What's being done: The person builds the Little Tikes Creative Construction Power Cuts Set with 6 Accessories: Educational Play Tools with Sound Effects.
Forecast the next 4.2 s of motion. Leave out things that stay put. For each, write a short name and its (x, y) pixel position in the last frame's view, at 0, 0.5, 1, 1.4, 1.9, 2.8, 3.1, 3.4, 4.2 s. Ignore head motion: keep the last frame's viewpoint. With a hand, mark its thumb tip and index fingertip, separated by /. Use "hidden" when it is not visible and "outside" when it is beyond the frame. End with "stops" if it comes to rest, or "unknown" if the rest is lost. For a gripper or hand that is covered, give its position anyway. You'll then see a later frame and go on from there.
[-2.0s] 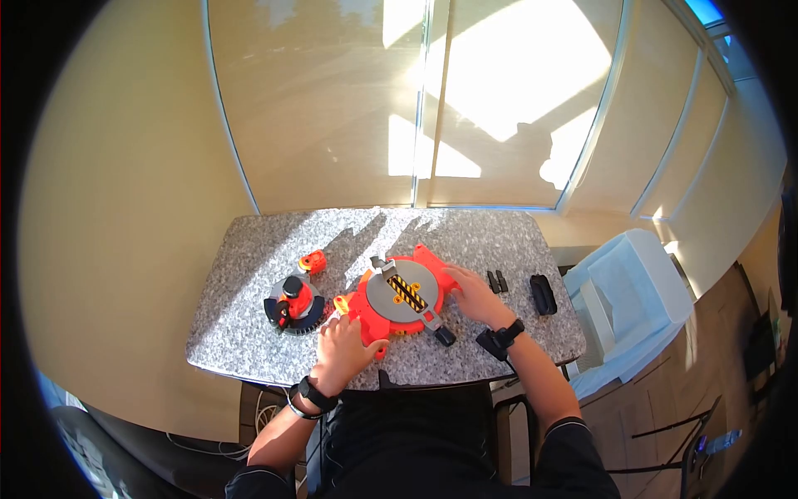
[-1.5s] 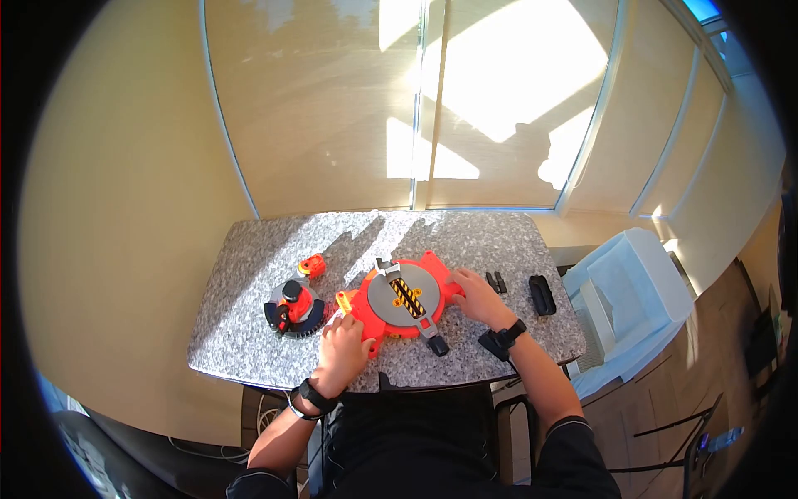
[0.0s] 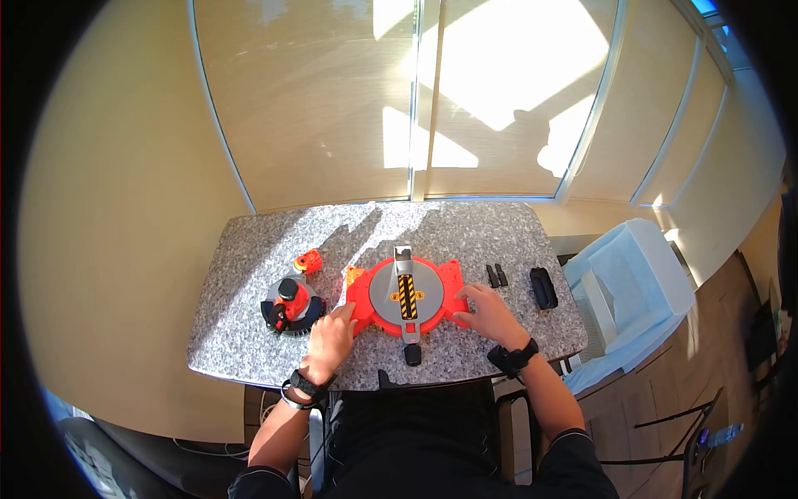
small black fence piece: (501, 274) (501, 274) (501, 274) (500, 271) (503, 267) (443, 274) (441, 278) stops
left hand: (354, 319)/(351, 303) (356, 322)/(351, 300) (358, 322)/(355, 300) (359, 326)/(354, 300) (362, 311)/(361, 286) (368, 313)/(358, 293) (369, 314)/(356, 298) stops
right hand: (455, 314)/(460, 295) (472, 297)/(473, 284) (509, 270)/(509, 258) (499, 276)/(509, 261) (502, 278)/(510, 270) (458, 272)/(453, 265) (455, 276)/(450, 270) stops

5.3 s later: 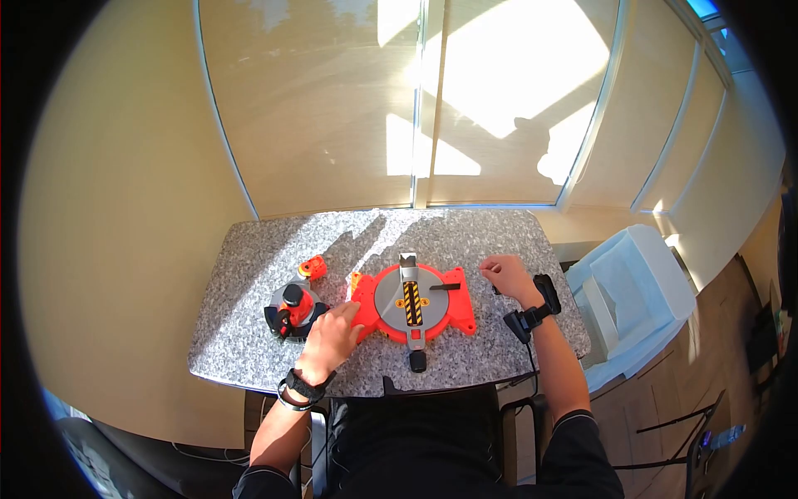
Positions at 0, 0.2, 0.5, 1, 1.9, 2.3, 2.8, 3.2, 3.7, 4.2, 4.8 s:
small black fence piece: (496, 289) (496, 289) (493, 282) (496, 282) (415, 303) (389, 286) (378, 289) stops
left hand: (361, 324)/(356, 302) (358, 325)/(358, 305) (350, 321)/(357, 307) (348, 314)/(356, 302) (404, 310)/(409, 297) (373, 289)/(378, 280) (362, 288)/(369, 282) (363, 289)/(369, 283) (362, 289)/(370, 285) (363, 288)/(370, 284) (355, 298)/(362, 276)
right hand: (482, 270)/(480, 267) (488, 273)/(493, 265) (488, 277)/(495, 261) (496, 275)/(497, 258) (433, 299)/(431, 291) (443, 307)/(443, 294) (460, 319)/(459, 308) stops

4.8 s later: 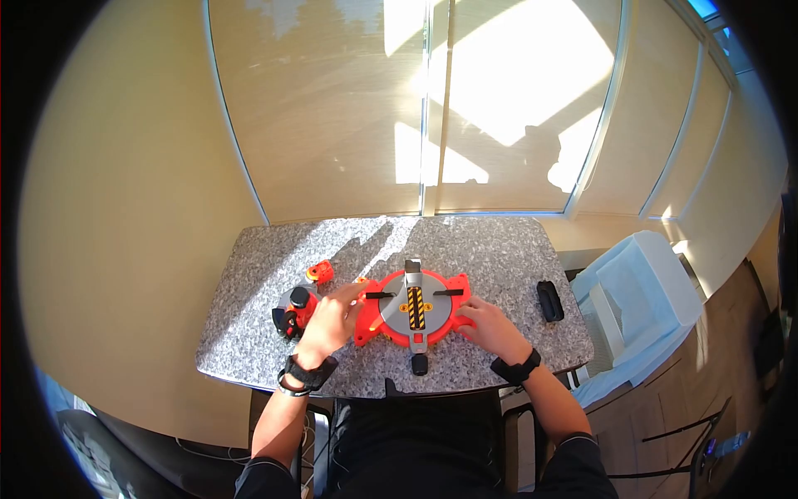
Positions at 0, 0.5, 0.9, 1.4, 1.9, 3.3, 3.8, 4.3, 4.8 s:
black, gray and red toy saw head: (301, 308) (301, 308) (301, 308) (305, 309) (307, 310) (372, 321) (389, 316) (405, 274) (428, 237)
left hand: (359, 301)/(366, 280) (269, 284)/(273, 269) (271, 294)/(268, 279) (280, 299)/(274, 292) (288, 303)/(279, 305) (359, 300)/(350, 286) (383, 294)/(370, 275) (365, 271)/(357, 241) (379, 320)/(366, 287)
right hand: (461, 325)/(460, 314) (468, 327)/(462, 320) (473, 327)/(463, 322) (470, 327)/(464, 321) (462, 319)/(463, 310) (404, 302)/(386, 269) (419, 295)/(401, 266) (425, 272)/(420, 240) (421, 255)/(418, 241)

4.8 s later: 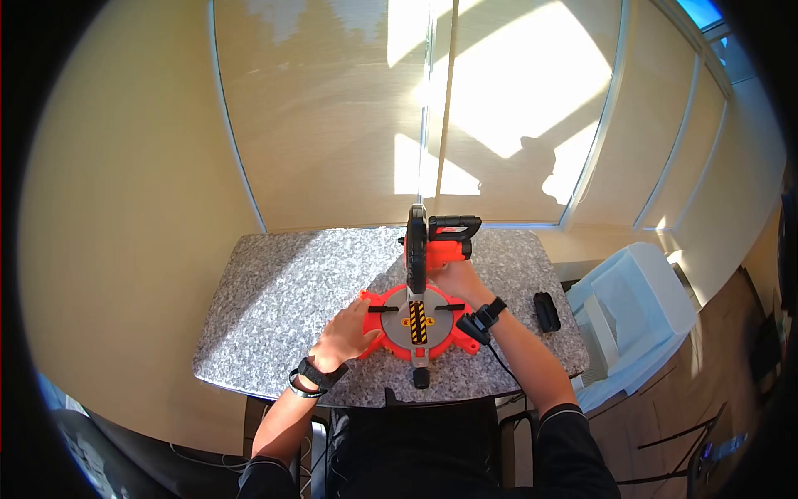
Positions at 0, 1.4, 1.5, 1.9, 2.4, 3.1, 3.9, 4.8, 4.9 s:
black, gray and red toy saw head: (429, 249) (432, 271) (432, 275) (433, 280) stops
left hand: (378, 331)/(366, 298) (378, 334)/(369, 295) (377, 334)/(369, 295) (377, 334)/(369, 295) (377, 335)/(369, 297) (378, 334)/(369, 297) (377, 333)/(367, 297) (380, 349)/(385, 331) (380, 350)/(386, 332)
right hand: (422, 267)/(419, 253) (414, 281)/(409, 270) (424, 267)/(413, 254) (417, 279)/(410, 261) (419, 278)/(415, 260) (417, 281)/(416, 268) (432, 286)/(425, 261) (453, 271)/(453, 257) (446, 281)/(448, 266)

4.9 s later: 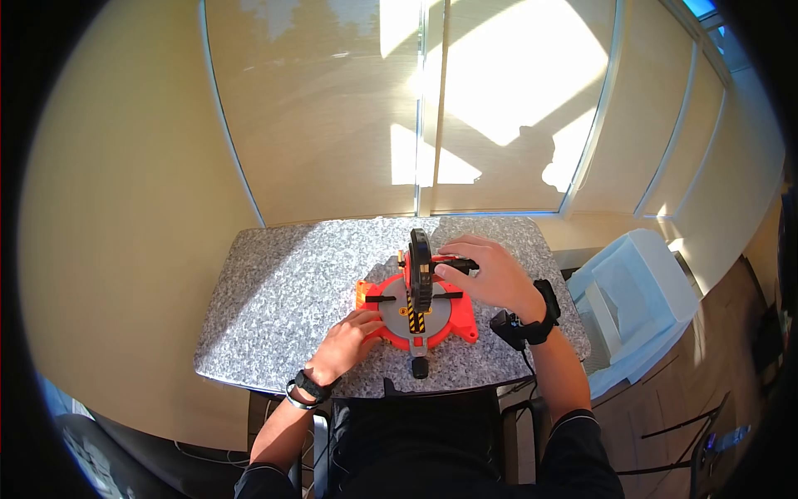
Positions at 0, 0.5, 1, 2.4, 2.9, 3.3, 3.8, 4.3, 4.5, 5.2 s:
black, gray and red toy saw head: (424, 269) (424, 281) (424, 295) (424, 298) (423, 287) (423, 278) (425, 288) (425, 301) (426, 301) (425, 289)
right hand: (440, 267)/(443, 252) (439, 294)/(441, 273) (439, 329)/(442, 298) (441, 337)/(442, 299) (447, 317)/(443, 276) (451, 305)/(448, 273) (447, 321)/(449, 297) (443, 341)/(444, 327) (442, 343)/(444, 331) (450, 333)/(448, 313)

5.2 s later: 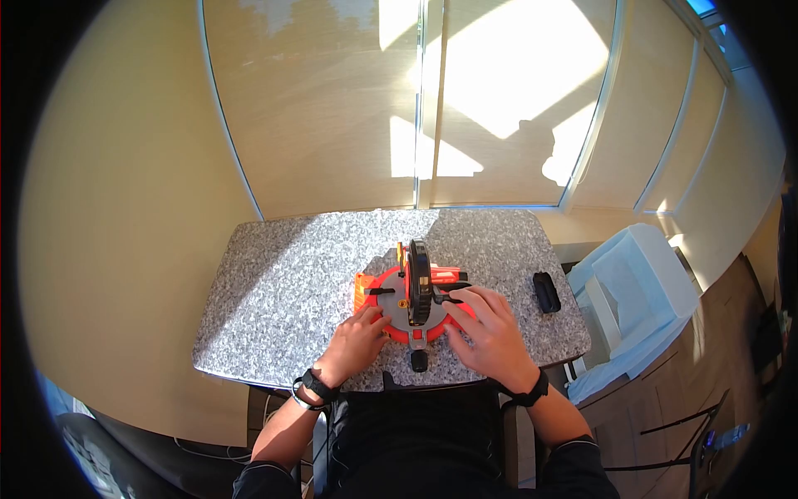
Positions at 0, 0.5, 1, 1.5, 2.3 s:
black oblong toy dust bag: (546, 292) (546, 292) (546, 292) (545, 290) (541, 276)
left hand: (386, 336)/(389, 315) (386, 337)/(388, 315) (382, 335)/(384, 309) (364, 327)/(371, 298) (355, 315)/(358, 280)
right hand: (451, 326)/(449, 305) (474, 311)/(470, 301) (527, 288)/(533, 277) (541, 303)/(551, 291) (551, 295)/(553, 280)

